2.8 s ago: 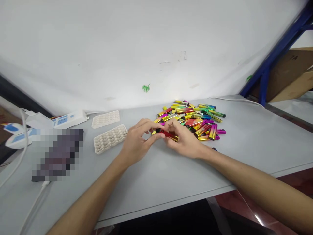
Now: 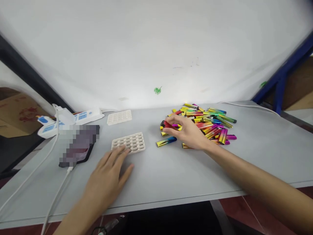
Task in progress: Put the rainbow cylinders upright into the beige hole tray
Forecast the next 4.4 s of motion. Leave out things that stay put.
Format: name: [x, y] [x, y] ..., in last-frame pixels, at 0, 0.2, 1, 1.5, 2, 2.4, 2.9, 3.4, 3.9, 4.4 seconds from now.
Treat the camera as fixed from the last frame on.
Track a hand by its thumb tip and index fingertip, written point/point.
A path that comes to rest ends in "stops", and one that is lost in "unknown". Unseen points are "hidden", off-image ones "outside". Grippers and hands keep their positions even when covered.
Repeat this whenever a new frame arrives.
beige hole tray: [128, 144] [135, 145] [137, 147] [142, 137] [146, 135] [147, 134] [145, 136] [145, 137] [145, 143] [152, 155]
red and gold lighter: [170, 126] [144, 129] [124, 135] [126, 128] [126, 128] [128, 124] [130, 127] [130, 128] [132, 131] [139, 139]
blue and gold lighter: [166, 141] [166, 141] [166, 141] [166, 140] [188, 118] [189, 116] [195, 119] [193, 120] [163, 128] [144, 138]
left hand: [131, 165]/[130, 150] [136, 166]/[136, 152] [134, 163]/[138, 153] [142, 144]/[142, 148] [151, 137]/[144, 144] [148, 136]/[146, 138] [135, 130]/[129, 122] [136, 133]/[133, 132] [136, 137]/[135, 136] [144, 146]/[142, 145]
right hand: [164, 129]/[166, 127] [138, 129]/[143, 124] [118, 140]/[123, 132] [174, 144]/[175, 143] [181, 116]/[182, 119] [183, 112]/[183, 120] [192, 109]/[195, 125] [190, 111]/[193, 125] [162, 131]/[164, 131] [142, 142]/[143, 138]

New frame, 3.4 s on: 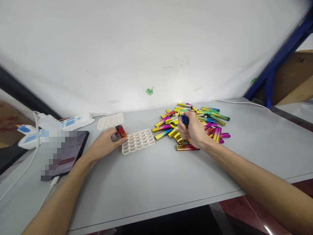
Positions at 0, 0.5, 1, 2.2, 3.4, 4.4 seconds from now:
beige hole tray: [138, 141] [138, 147] [145, 160] [143, 155] stops
red and gold lighter: [122, 133] [124, 136] [131, 144] [127, 143] stops
blue and gold lighter: [185, 121] [154, 132] [134, 143] stops
blue and gold lighter: [163, 134] hidden hidden [164, 134] [161, 128] [174, 126]
left hand: [128, 138]/[126, 137] [128, 142]/[127, 141] [136, 151]/[134, 150] [139, 148]/[133, 146] [142, 148]/[138, 147] [95, 119]/[93, 122]
right hand: [182, 112]/[186, 127] [153, 134]/[155, 134] [133, 147]/[135, 143] [167, 135]/[176, 121] [163, 129]/[169, 129] [167, 118]/[169, 123]

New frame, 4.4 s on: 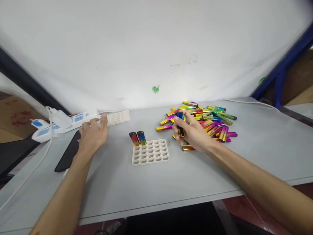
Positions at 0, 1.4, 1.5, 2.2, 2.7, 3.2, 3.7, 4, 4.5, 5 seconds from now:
beige hole tray: [151, 151] [150, 152] [152, 154] [158, 162] [159, 163] [151, 155] [150, 152] stops
red and gold lighter: [135, 139] [134, 139] [135, 141] [144, 146] [144, 146] [135, 141] [133, 139] stops
blue and gold lighter: [142, 138] [141, 137] [143, 140] [151, 146] [150, 146] [142, 140] [140, 138] stops
blue and gold lighter: [180, 123] [173, 128] [168, 135] [160, 143] [158, 145] [149, 140] [146, 138] stops
red and gold lighter: [189, 148] [189, 148] [189, 148] [189, 148] [189, 148] [189, 146] [176, 124] [175, 123] [182, 122] [188, 124]
left hand: [103, 115]/[100, 118] [148, 145]/[144, 143] [149, 147]/[145, 145] [161, 154]/[154, 153] [161, 154]/[152, 153] [153, 148]/[147, 145] [151, 145]/[144, 143] stops
right hand: [175, 115]/[176, 120] [172, 120]/[168, 129] [165, 131]/[163, 133] [156, 148]/[159, 142] [154, 153]/[158, 146] [186, 151]/[187, 146] [178, 126]/[183, 123] [178, 121]/[177, 122] [176, 126]/[175, 123] [182, 114]/[189, 130]

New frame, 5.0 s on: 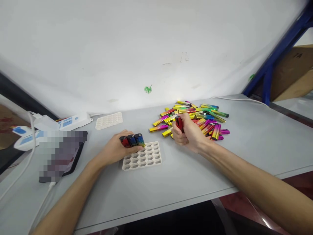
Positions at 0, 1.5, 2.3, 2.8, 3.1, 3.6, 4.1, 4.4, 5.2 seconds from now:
beige hole tray: [142, 156] [151, 164] [147, 156] stops
red and gold lighter: [125, 142] [134, 149] [129, 143] stops
blue and gold lighter: [133, 141] [142, 147] [137, 141] stops
blue and gold lighter: [140, 140] [149, 146] [145, 141] stops
red and gold lighter: [180, 124] [155, 142] [150, 140] stops
silver and gold lighter: hidden hidden [167, 132] [171, 122] [178, 123] [182, 122] [182, 122] [169, 128] [158, 138]
left hand: [145, 148]/[137, 146] [152, 154]/[143, 154] [146, 149]/[132, 148] [146, 149]/[132, 148] [146, 149]/[131, 148] [145, 148]/[132, 148] [146, 148]/[134, 148] [142, 149]/[131, 149] [137, 158]/[135, 148]
right hand: [175, 114]/[182, 131] [155, 147]/[159, 141] [166, 134]/[164, 132] [170, 125]/[168, 122] [172, 117]/[174, 123] [178, 112]/[184, 128] [178, 112]/[182, 127] [167, 120]/[166, 126] [155, 144]/[157, 136]

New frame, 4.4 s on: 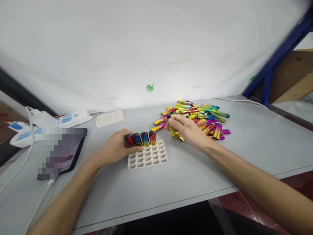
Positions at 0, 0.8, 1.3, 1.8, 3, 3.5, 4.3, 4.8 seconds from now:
beige hole tray: [147, 155] [147, 156] [147, 156] [145, 153] [146, 153] [151, 153] [154, 152] [155, 154]
red and gold lighter: [130, 141] [130, 142] [130, 142] [128, 140] [129, 140] [133, 142] [135, 141] [138, 143]
blue and gold lighter: [137, 140] [138, 141] [138, 141] [136, 139] [136, 139] [141, 139] [142, 138] [145, 139]
blue and gold lighter: [145, 139] [145, 140] [145, 139] [144, 138] [144, 138] [147, 137] [149, 135] [152, 136]
red and gold lighter: [153, 138] [153, 138] [152, 138] [151, 136] [151, 136] [154, 134] [156, 133] [158, 131]
silver and gold lighter: [172, 127] [160, 137] [159, 136] [158, 135] [158, 135] [161, 133] [162, 131] [164, 127]
green and gold lighter: hidden hidden hidden [178, 134] [179, 118] [180, 123] [179, 123] [155, 142]
left hand: [144, 148]/[132, 147] [139, 156]/[136, 146] [139, 156]/[135, 147] [140, 155]/[134, 145] [138, 154]/[135, 146] [145, 155]/[137, 148] [143, 152]/[136, 148] [145, 152]/[139, 150]
right hand: [170, 119]/[169, 125] [157, 142]/[159, 135] [156, 142]/[157, 135] [179, 137]/[174, 136] [178, 110]/[177, 119] [177, 113]/[184, 130] [177, 113]/[177, 130] [157, 144]/[158, 138]

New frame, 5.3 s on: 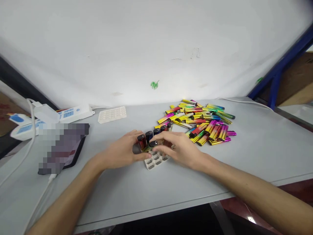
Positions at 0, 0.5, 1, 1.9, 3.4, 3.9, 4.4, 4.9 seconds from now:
beige hole tray: [158, 156] [157, 156] [156, 156] [154, 153] [144, 148] [146, 148] [150, 148] [154, 150]
red and gold lighter: [143, 142] [141, 141] [140, 140] [133, 137] [124, 131] [125, 132] [129, 132] [133, 133]
blue and gold lighter: [150, 137] [149, 136] [147, 135] [143, 138] [134, 133] [136, 134] [139, 134] [142, 135]
blue and gold lighter: [157, 133] [156, 132] [154, 132] [150, 136] [142, 132] [143, 132] [147, 132] [150, 133]
red and gold lighter: [164, 129] [163, 129] [161, 129] [157, 134] [149, 131] [150, 131] [153, 130] [157, 131]
silver and gold lighter: [169, 127] [169, 126] [168, 127] [164, 132] [156, 129] [157, 130] [160, 129] [163, 129]
green and gold lighter: [151, 146] [149, 145] [147, 144] [135, 144] [127, 137] [128, 137] [132, 138] [135, 140]
pink and gold lighter: hidden hidden hidden [175, 118] [180, 117] [188, 121] [188, 122] [169, 132]
left hand: [152, 154]/[147, 148] [155, 149]/[145, 149] [150, 148]/[147, 148] [145, 149]/[142, 143] [137, 148]/[134, 141] [139, 147]/[134, 140] [144, 146]/[137, 139] [148, 147]/[141, 141]
right hand: [154, 148]/[150, 143] [153, 144]/[156, 145] [153, 148]/[149, 139] [175, 122]/[169, 119] [176, 114]/[171, 118] [185, 110]/[190, 126] [184, 112]/[189, 128] [166, 133]/[168, 131]

